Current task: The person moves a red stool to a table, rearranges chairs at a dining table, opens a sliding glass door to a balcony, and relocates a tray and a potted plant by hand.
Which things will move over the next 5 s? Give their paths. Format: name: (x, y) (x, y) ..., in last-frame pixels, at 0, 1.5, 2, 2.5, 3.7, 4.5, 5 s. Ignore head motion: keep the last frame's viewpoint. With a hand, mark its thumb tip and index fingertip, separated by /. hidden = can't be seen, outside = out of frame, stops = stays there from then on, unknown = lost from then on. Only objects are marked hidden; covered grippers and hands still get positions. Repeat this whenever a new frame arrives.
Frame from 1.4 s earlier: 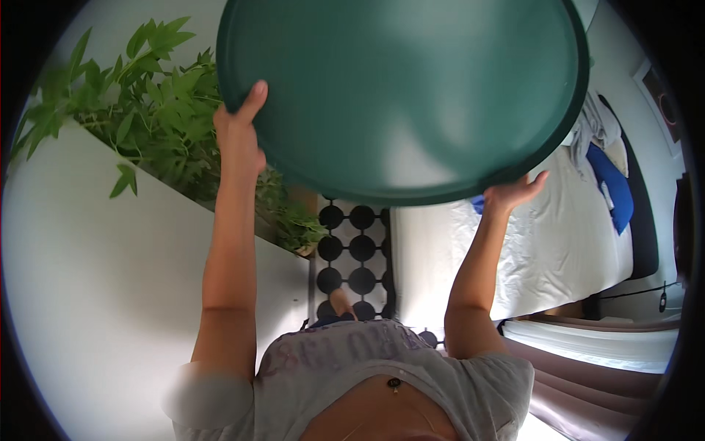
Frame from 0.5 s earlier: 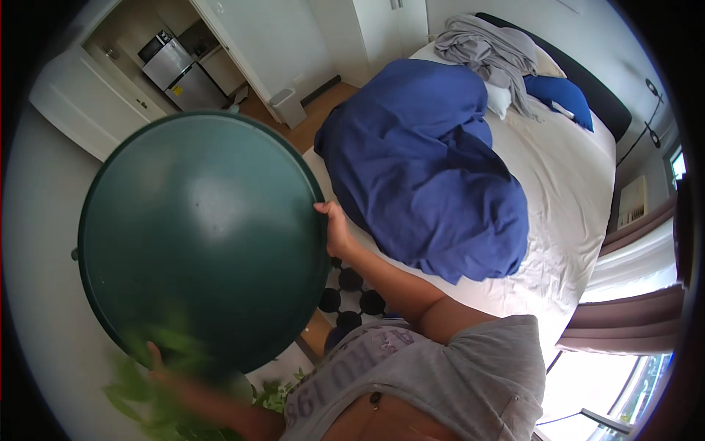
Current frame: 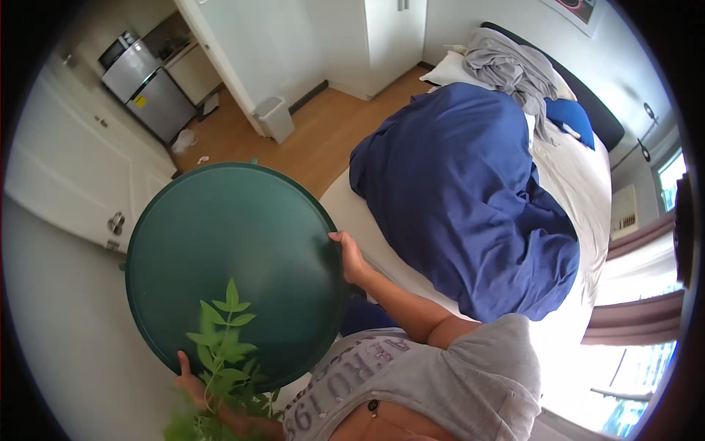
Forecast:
round green tray table: (236, 276) (227, 140) (235, 94) (288, 76) (309, 54) (301, 60) hidden
left hand: (179, 351)/(192, 355) (209, 162)/(215, 172) (215, 119)/(218, 124) (269, 85)/(272, 89) (294, 67)/(291, 70) (298, 98)/(303, 96) (310, 144)/(316, 146)
right hand: (335, 235)/(324, 238) (303, 102)/(301, 111) (318, 113)/(312, 120) (343, 91)/(340, 97) (328, 76)/(328, 82) (225, 178)/(224, 183) (220, 218)/(222, 219)

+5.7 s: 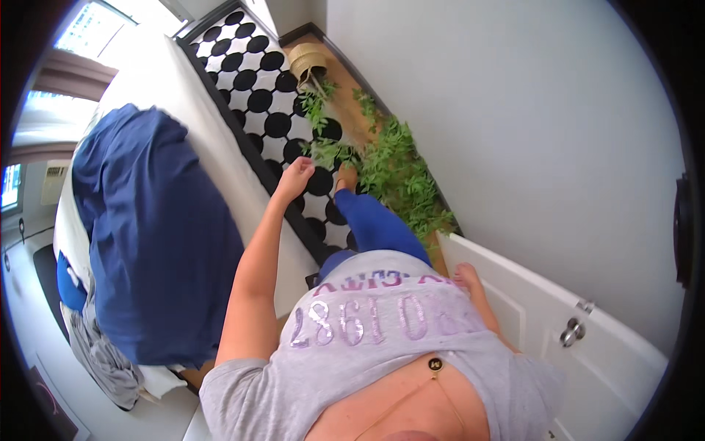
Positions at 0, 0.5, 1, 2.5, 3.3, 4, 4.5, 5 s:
leafy artificial tree in woven basket: (374, 154) (374, 154) (373, 155) outside outside stops
loose leafy branch: (319, 130) (319, 130) (319, 130) (319, 130) (319, 130) (325, 93) (303, 66) (317, 61)
left hand: (313, 168)/(310, 162) (316, 160)/(314, 159) (331, 178)/(330, 175) (217, 51)/(217, 52) (273, 51)/(273, 53) (295, 54)/(297, 54) (247, 34)/(250, 36) (236, 11)/(240, 11)
right hand: (456, 267)/(455, 270) (364, 164)/(372, 162) (358, 153)/(367, 146) outside (242, 43)/(247, 46) (274, 78)/(286, 75) (262, 38)/(271, 32) outside

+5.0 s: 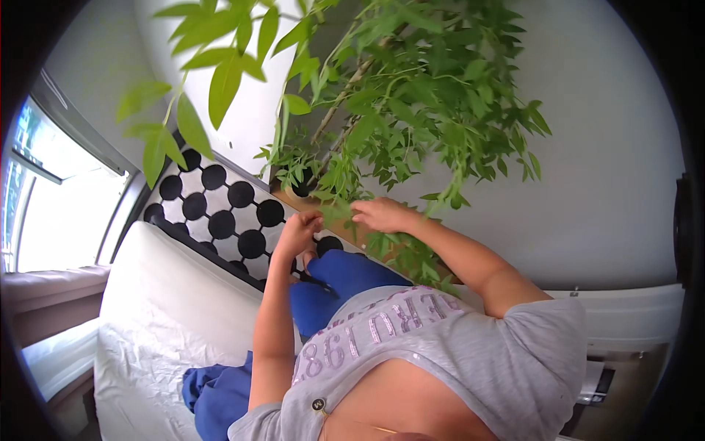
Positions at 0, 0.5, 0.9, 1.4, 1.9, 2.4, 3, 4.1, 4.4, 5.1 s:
leafy artificial tree in woven basket: (386, 88) (386, 88) (393, 49) (392, 52) (386, 53) (386, 49) (383, 43) (374, 40) stops
loose leafy branch: (402, 248) (453, 212) (494, 235) (552, 92) (517, 59) (541, 60) (536, 9) (497, 47) (512, 60) (524, 56)
left hand: (321, 223)/(321, 220) (350, 145)/(347, 144) (352, 84)/(351, 78) (378, 52)/(378, 41) (383, 45)/(383, 41) (391, 41)/(388, 38) (377, 34)/(376, 28) (377, 41)/(371, 28) (376, 42)/(369, 30) (376, 32)/(376, 27)
right hand: (356, 219)/(354, 209) (416, 153)/(413, 153) (480, 193)/(475, 189) (493, 42)/(490, 42) (434, 25)/(427, 22) (436, 44)/(433, 43) (421, 32)/(419, 28) (393, 39)/(392, 37) (389, 36)/(387, 35) (393, 41)/(401, 37)

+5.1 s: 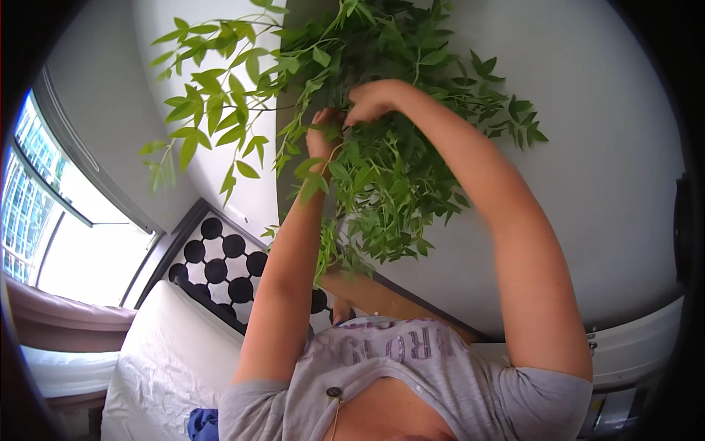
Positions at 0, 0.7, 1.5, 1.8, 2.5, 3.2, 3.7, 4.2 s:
loose leafy branch: (479, 105) (470, 117) (469, 147) hidden hidden hidden hidden hidden
left hand: (344, 118)/(344, 113) (343, 125)/(341, 116) (343, 141)/(343, 126) (298, 216)/(304, 200) (140, 228)/(140, 223) (65, 229)/(68, 227) (40, 248)/(44, 246) (28, 262)/(29, 262)
right hand: (355, 126)/(365, 119) (348, 121)/(347, 117) (326, 269)/(305, 242) (274, 271)/(236, 235) (93, 150)/(90, 158) (76, 201)/(81, 207) (61, 220)/(66, 225) (40, 235)/(43, 239)

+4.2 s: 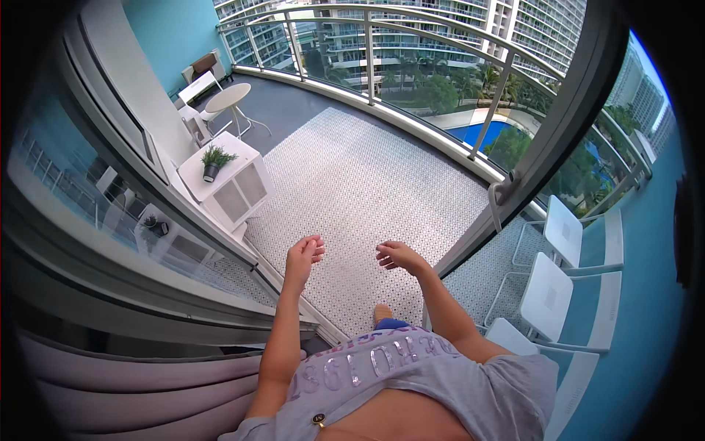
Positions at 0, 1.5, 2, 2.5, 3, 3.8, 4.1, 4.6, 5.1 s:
left hand: (312, 244)/(319, 241) (276, 84)/(284, 89) (255, 91)/(258, 93) (242, 99)/(245, 102) (235, 105)/(236, 110) (235, 116)/(237, 120) (234, 112)/(237, 116) (239, 112)/(242, 117) (252, 117)/(256, 125)
right hand: (380, 248)/(377, 252) (334, 73)/(334, 77) (301, 78)/(302, 81) (288, 79)/(290, 81) (253, 77)/(254, 79) (221, 100)/(226, 102) (221, 98)/(227, 99) (223, 100)/(225, 103) (225, 106)/(225, 111)

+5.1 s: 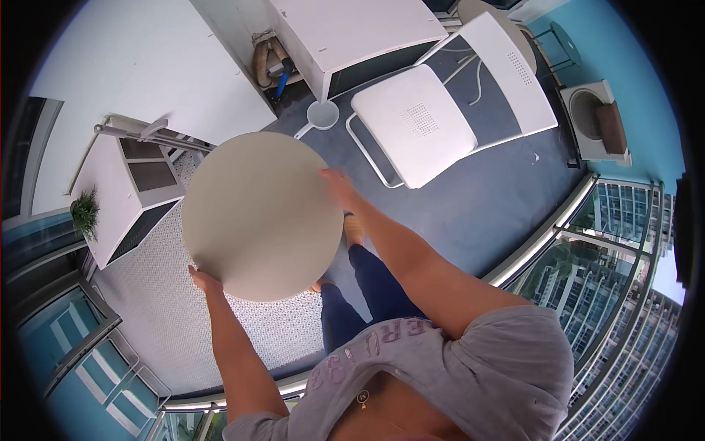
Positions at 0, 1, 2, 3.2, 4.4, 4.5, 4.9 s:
round beige table: (263, 216) (260, 221) (501, 263) (583, 171) (579, 164) stops
left hand: (190, 265)/(202, 258) (185, 260)/(199, 250) (470, 233)/(480, 235) (577, 127)/(576, 134) (554, 69)/(549, 71) (550, 57)/(545, 58) (554, 38)/(550, 40)
right hand: (323, 177)/(322, 171) (323, 192)/(322, 190) (551, 299)/(541, 294) (612, 206)/(604, 200) (595, 151)/(594, 158) (596, 134)/(596, 139) (587, 71)/(585, 73)

